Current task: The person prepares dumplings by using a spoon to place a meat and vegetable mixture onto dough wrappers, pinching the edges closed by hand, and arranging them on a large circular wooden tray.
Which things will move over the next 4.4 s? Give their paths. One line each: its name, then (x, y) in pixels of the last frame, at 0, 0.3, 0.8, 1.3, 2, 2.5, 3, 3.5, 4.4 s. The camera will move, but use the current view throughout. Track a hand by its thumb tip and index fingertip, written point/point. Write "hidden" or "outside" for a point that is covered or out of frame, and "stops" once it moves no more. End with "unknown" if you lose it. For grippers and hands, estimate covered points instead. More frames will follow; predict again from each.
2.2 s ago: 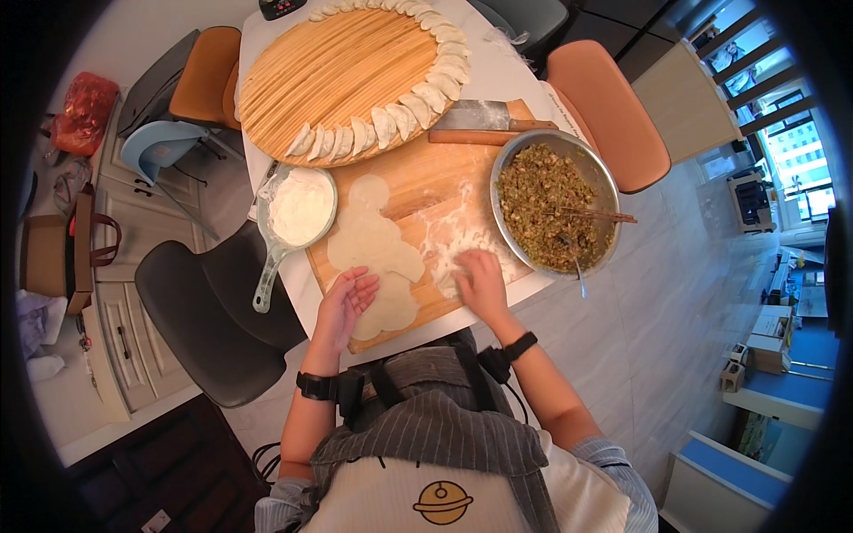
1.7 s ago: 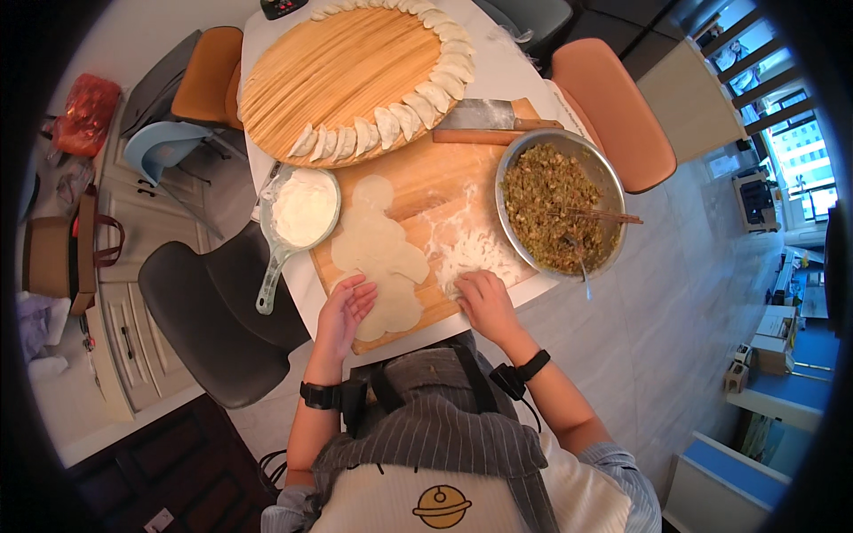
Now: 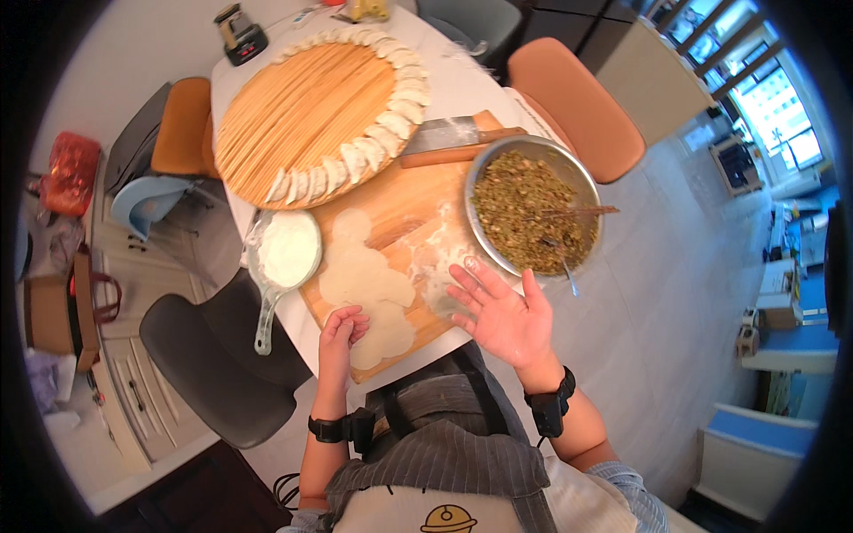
white crescent dumpling: (445, 297) (445, 297) (445, 297) (442, 295) (451, 267) (308, 186) (288, 186) (273, 175) (276, 181)
left hand: (349, 317)/(359, 308) (364, 307)/(373, 295) (372, 302)/(383, 290) (341, 316)/(351, 304) (316, 322)/(324, 310) (296, 310)/(304, 298) (263, 316)/(268, 303) (275, 196)/(267, 163) (278, 192)/(273, 167)
right hand: (528, 266)/(470, 260) (558, 347)/(552, 350) (548, 361)/(554, 356) (453, 307)/(444, 288) (451, 274)/(436, 256) (295, 178)/(306, 183) (273, 181)/(294, 172) (299, 192)/(301, 158) (295, 175)/(298, 162)

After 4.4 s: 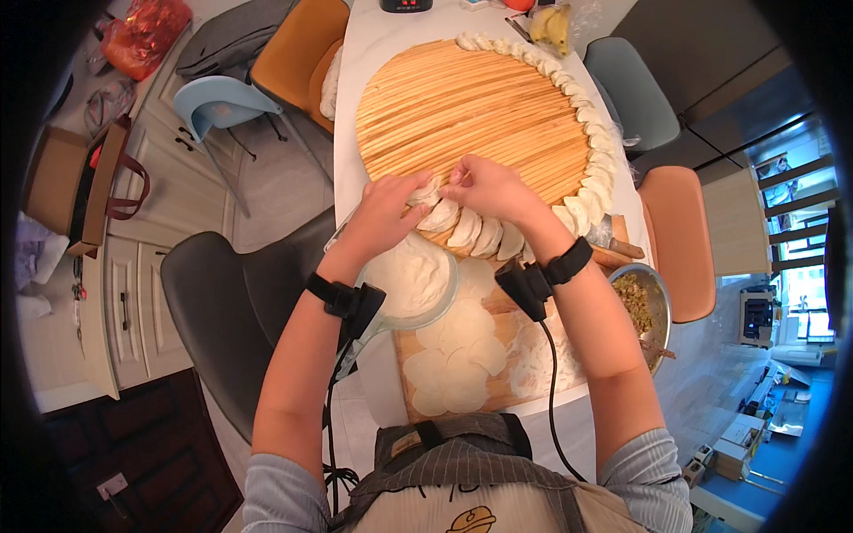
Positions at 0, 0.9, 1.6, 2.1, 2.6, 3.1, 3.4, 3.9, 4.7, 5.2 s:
white crescent dumpling: (425, 195) (425, 196) (493, 235) (493, 235) (493, 235) (493, 235) (493, 235) (527, 233) (521, 241) (528, 245)
left hand: (423, 209)/(429, 177) (416, 215)/(423, 181) (362, 163)/(370, 168) (388, 206)/(397, 209) (364, 192)/(367, 204) (382, 222)/(384, 230) (372, 248)/(373, 238) (431, 291)/(441, 282) (426, 302)/(436, 295) (423, 343)/(423, 347)
right hand: (449, 200)/(456, 185) (449, 207)/(456, 192) (597, 253)/(563, 237) (619, 196)/(579, 185) (622, 190)/(579, 181) (545, 240)/(553, 246) (544, 237)/(548, 245) (524, 239)/(537, 243) (524, 238)/(530, 243) (528, 336)/(530, 334)

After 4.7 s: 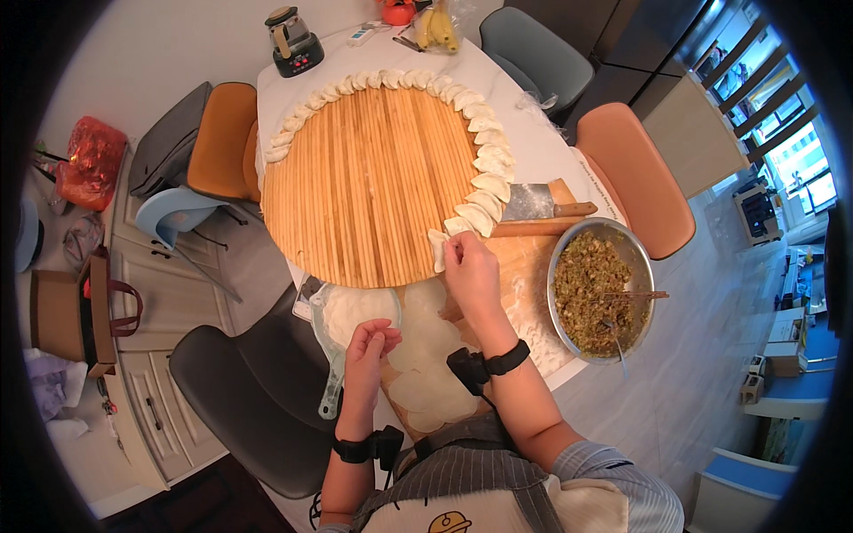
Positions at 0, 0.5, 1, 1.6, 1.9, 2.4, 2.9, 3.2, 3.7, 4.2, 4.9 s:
round dough wrapper: (461, 360) (461, 360) (457, 359) (463, 347) (539, 351) (586, 352) (541, 325) (511, 332) (511, 341) (514, 343) (571, 326)
metal spoon: (617, 342) (617, 342) (617, 342) (617, 342) (617, 342) (617, 342) (617, 342) (617, 342) (626, 323) (607, 327) (639, 329)
left hand: (379, 332)/(388, 323) (388, 369)/(391, 372) (412, 383)/(409, 389) (448, 370)/(448, 373) (476, 284)/(480, 281) (525, 276)/(517, 266) (546, 337)/(540, 323) (515, 332)/(518, 315) (509, 332)/(516, 322) (512, 334)/(519, 329) (561, 312)/(580, 305)
right hand: (448, 244)/(456, 246) (492, 332)/(496, 329) (458, 345)/(468, 326) (471, 353)/(478, 350) (544, 357)/(550, 355) (593, 349)/(596, 326) (613, 333)/(612, 318) (631, 362)/(624, 344) (620, 339)/(625, 328) (617, 317)/(605, 326) (659, 333)/(646, 333)

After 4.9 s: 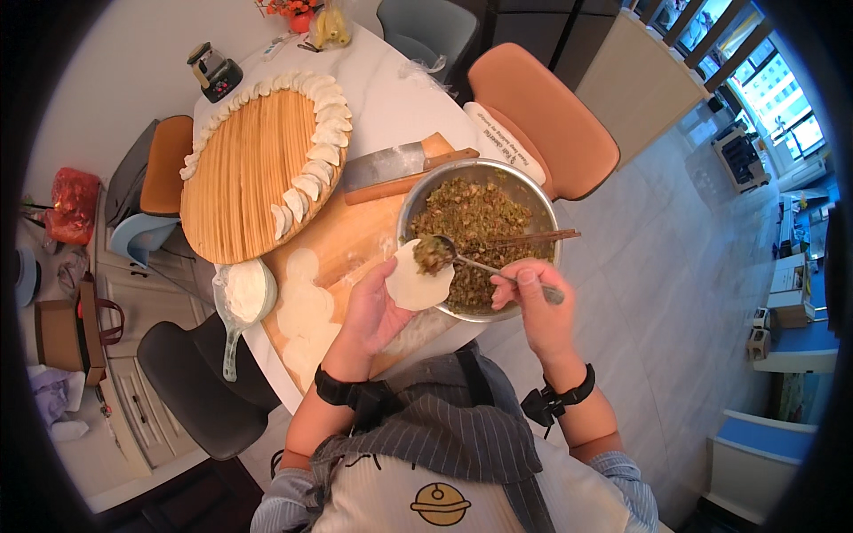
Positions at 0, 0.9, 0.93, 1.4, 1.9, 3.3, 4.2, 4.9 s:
round dough wrapper: (418, 276) (378, 269) (379, 269) (389, 307) (386, 307) (384, 280) (405, 299) (381, 306)
metal spoon: (482, 268) (428, 264) (428, 264) (500, 279) (495, 278) (514, 252) hidden hidden
left hand: (390, 259)/(425, 252) (346, 260)/(382, 243) (347, 261)/(383, 244) (362, 292)/(386, 290) (361, 292)/(384, 289) (351, 267)/(387, 251) (384, 305)/(421, 268) (402, 310)/(396, 262)
right hand: (522, 272)/(506, 274) (479, 288)/(455, 273) (485, 283)/(458, 271) (522, 293)/(515, 288) (518, 272)/(502, 277) (530, 294)/(525, 280) (434, 307)/(437, 303) (399, 304)/(389, 282)

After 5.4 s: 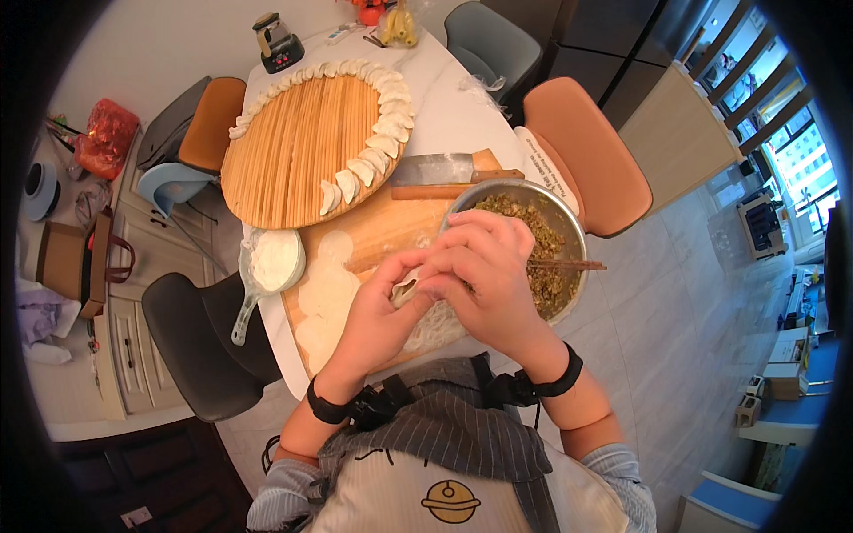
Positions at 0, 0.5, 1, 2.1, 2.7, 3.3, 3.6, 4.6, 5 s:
round dough wrapper: (408, 286) (409, 265) (401, 280) (403, 286) (401, 270) (407, 274) (405, 259) (396, 281) (416, 272)
left hand: (438, 292)/(433, 252) (412, 275)/(405, 258) (417, 287)/(406, 253) (425, 297)/(420, 256) (419, 288)/(418, 245) (413, 286)/(409, 239) (399, 271)/(397, 225) (409, 295)/(414, 245) (387, 257)/(423, 237)
right hand: (433, 278)/(442, 254) (423, 284)/(431, 255) (430, 278)/(431, 267) (431, 275)/(429, 269) (417, 274)/(423, 259) (432, 288)/(454, 285) (425, 271)/(445, 274) (413, 287)/(415, 275) (423, 269)/(432, 261)

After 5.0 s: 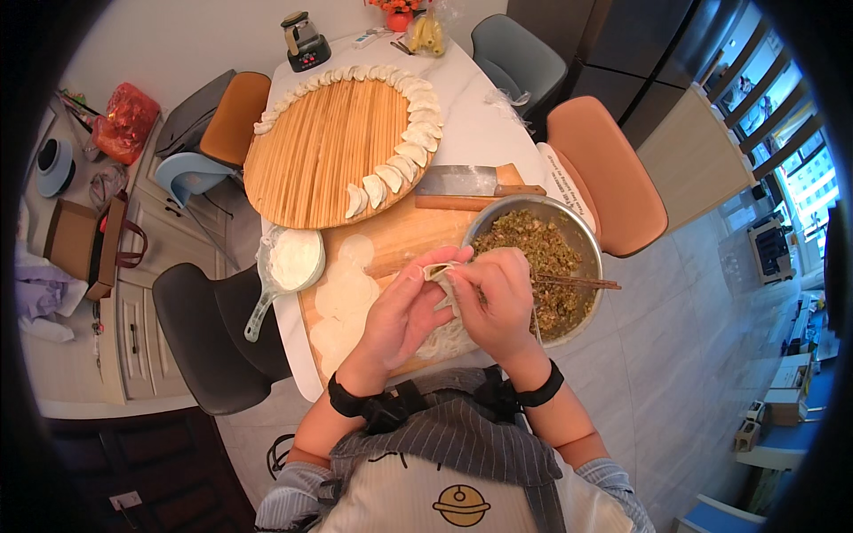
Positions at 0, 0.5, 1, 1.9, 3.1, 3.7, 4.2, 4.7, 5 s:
round dough wrapper: (444, 281) (437, 290) (446, 313) (419, 300) (371, 320) (366, 312) (380, 322) (432, 330) (443, 304)
left hand: (416, 265)/(451, 248) (427, 278)/(452, 260) (419, 290)/(462, 277) (384, 273)/(437, 271) (353, 299)/(389, 279) (343, 287)/(387, 275) (361, 294)/(399, 291) (372, 304)/(393, 308) (351, 303)/(371, 305)
right hand: (451, 279)/(461, 272) (445, 293)/(448, 279) (451, 307)/(453, 302) (412, 318)/(410, 283) (393, 330)/(388, 303) (388, 319)/(385, 306) (392, 328)/(392, 307) (434, 334)/(433, 317) (442, 311)/(450, 298)

